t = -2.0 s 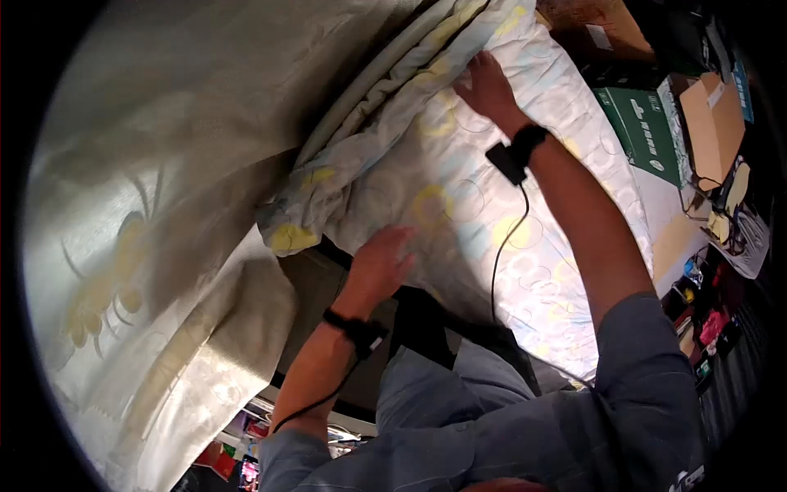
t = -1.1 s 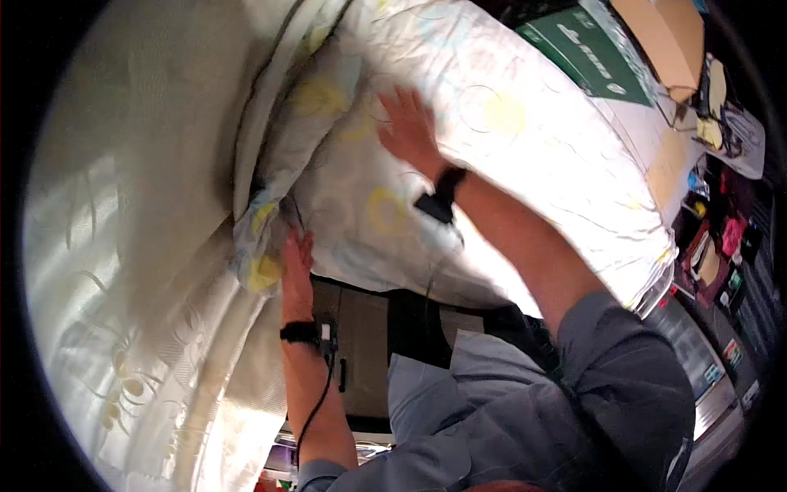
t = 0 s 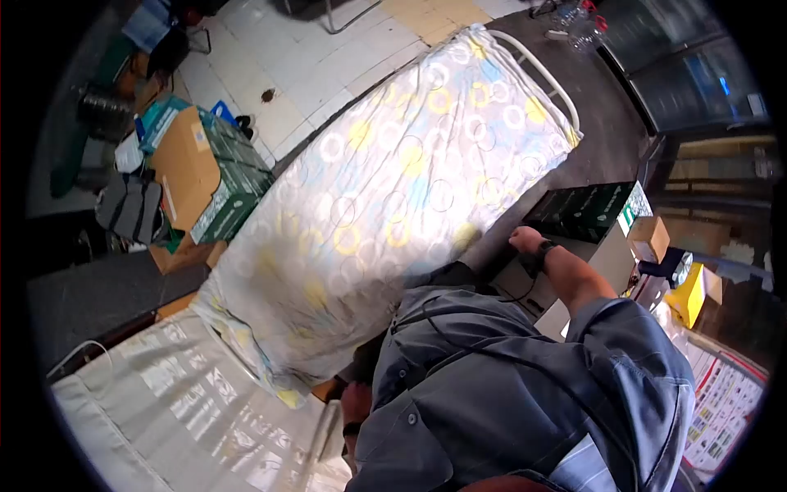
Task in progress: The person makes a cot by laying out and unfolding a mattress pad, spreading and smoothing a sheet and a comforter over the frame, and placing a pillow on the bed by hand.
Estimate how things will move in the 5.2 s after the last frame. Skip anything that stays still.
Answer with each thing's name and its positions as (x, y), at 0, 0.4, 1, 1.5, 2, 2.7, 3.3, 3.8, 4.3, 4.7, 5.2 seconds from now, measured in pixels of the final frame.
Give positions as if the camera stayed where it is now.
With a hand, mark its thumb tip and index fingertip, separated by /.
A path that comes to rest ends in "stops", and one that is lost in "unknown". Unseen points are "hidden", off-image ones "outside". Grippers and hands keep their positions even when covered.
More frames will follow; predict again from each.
circle-patterned bed sheet: (381, 203) (381, 203) (381, 203) (381, 203) (381, 203) (381, 203) (381, 203) (381, 203) (539, 121) (540, 119) (521, 115)
left hand: (370, 389)/(365, 387) (346, 341)/(348, 335) (457, 306)/(449, 305) (469, 281)/(457, 283) (525, 217)/(516, 218) (520, 188)/(518, 192) (591, 145)/(586, 148) (586, 146)/(583, 146) (564, 141)/(565, 153) (581, 144)/(581, 146) (573, 145)/(570, 152)
right hand: (509, 241)/(512, 242) (534, 239)/(532, 240) (585, 186)/(582, 191) (609, 199)/(608, 197) (633, 154)/(629, 158) (637, 116)/(631, 115) (608, 52)/(611, 54) (574, 44)/(569, 46) (539, 89)/(530, 92) (527, 87)/(519, 88) (482, 89)/(472, 93)

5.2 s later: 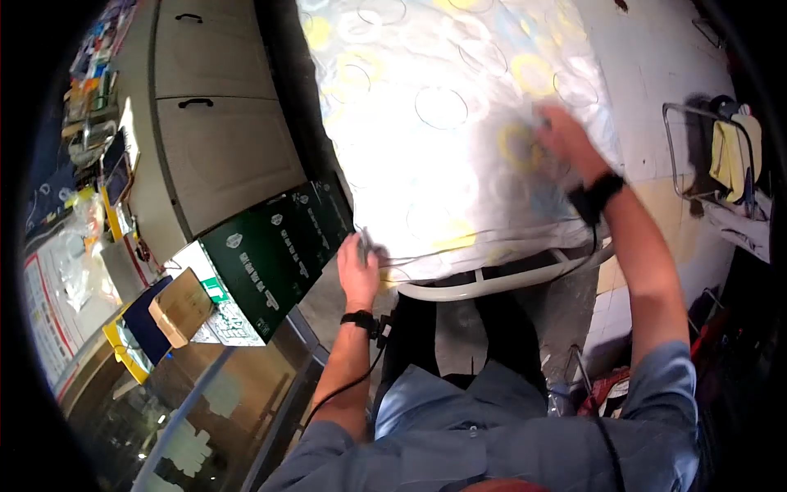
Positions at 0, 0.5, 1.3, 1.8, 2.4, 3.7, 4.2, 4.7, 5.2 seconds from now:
circle-patterned bed sheet: (455, 92) (449, 92) (452, 68) (450, 62) (452, 37) (459, 7) stops
left hand: (371, 254)/(360, 238) (402, 236)/(402, 213) (402, 263)/(395, 262) (416, 273)/(407, 270) (424, 275)/(411, 271) (589, 424)/(586, 413) (617, 300)/(610, 309) (715, 261)/(707, 255) (713, 244)/(713, 238)
right hand: (542, 129)/(541, 109) (472, 190)/(465, 178) (610, 199)/(613, 197) (624, 211)/(631, 203) (642, 266)/(640, 268) (535, 441)/(533, 440) (601, 428)/(596, 428) (693, 363)/(687, 362) unknown

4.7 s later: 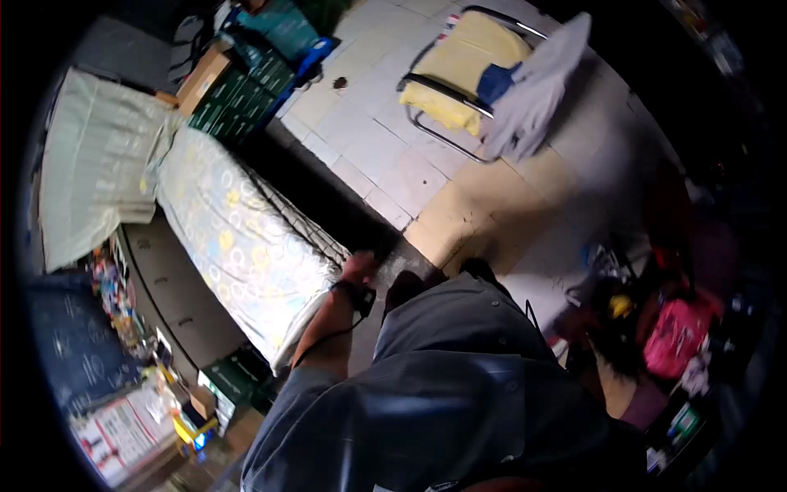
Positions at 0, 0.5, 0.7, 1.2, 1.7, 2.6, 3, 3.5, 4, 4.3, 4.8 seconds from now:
metal armchair with yellow cushion and draped clothes: (492, 84) (492, 84) (499, 90) (493, 90) (484, 108) (514, 118) (481, 99) (472, 98) (451, 85) (457, 128) (457, 128)
left hand: (374, 256)/(376, 255) (369, 245)/(370, 239) (380, 168)/(381, 169) (434, 104)/(436, 112) (449, 97)/(454, 100) (479, 170)/(486, 170) (453, 192)/(462, 190) (442, 182)/(453, 183) (562, 352)/(563, 344) (669, 338)/(670, 331) (681, 371)/(679, 365)
right hand: (566, 312)/(559, 315) (588, 94)/(578, 94) (553, 71)/(552, 75) (555, 70)/(562, 72) (551, 78)/(555, 81) (644, 95)/(631, 90) (643, 41)/(618, 39) (605, 48)/(582, 45) (611, 53)/(600, 68) (665, 143)/(668, 145) (648, 225)/(645, 223)

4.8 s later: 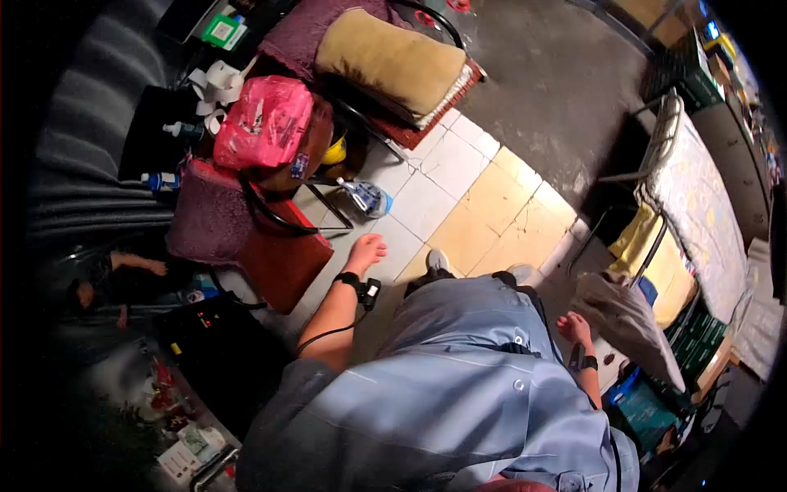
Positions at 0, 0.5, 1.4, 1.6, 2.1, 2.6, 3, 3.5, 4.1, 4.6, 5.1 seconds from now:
tan pillow: (391, 61) (391, 61) (391, 61) (384, 61) (376, 77) (368, 75) (320, 4) outside outside outside (578, 21)
folded striped cloth with black garment: (440, 101) (440, 101) (440, 101) (440, 101) (413, 67) (410, 68) (433, 24) (446, 10) (443, 58) (421, 69) (430, 74)
left hand: (382, 240)/(383, 241) (371, 263)/(375, 268) (371, 77)/(370, 88) (371, 66)/(370, 76) (363, 65)/(364, 75) (347, 61)/(351, 72) (285, 5)/(290, 14) outside outside outside outside
right hand: (572, 313)/(568, 313) (578, 265)/(574, 269) (444, 37)/(449, 34) (424, 34)/(430, 32) (419, 43)/(429, 35) (413, 42)/(419, 45) outside outside outside (383, 0)/(391, 10) (398, 1)/(408, 14)

